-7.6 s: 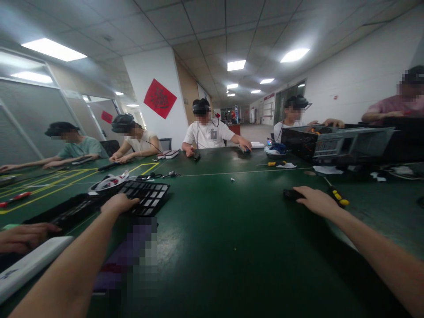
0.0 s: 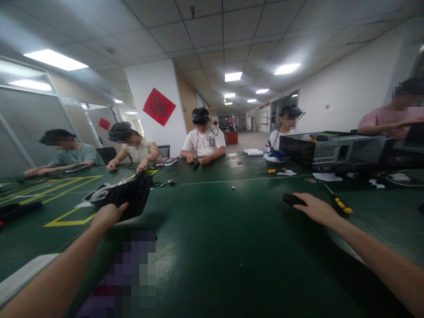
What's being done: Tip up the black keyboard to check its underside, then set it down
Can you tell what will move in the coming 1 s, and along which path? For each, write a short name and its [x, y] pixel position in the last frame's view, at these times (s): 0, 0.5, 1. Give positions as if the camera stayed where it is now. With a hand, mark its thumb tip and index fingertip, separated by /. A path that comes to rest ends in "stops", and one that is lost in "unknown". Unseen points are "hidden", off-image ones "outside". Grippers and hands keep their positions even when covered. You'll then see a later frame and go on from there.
black keyboard: hidden [257, 214] [269, 225]
right hand: [296, 205]/[294, 194] [267, 223]/[258, 214] unknown

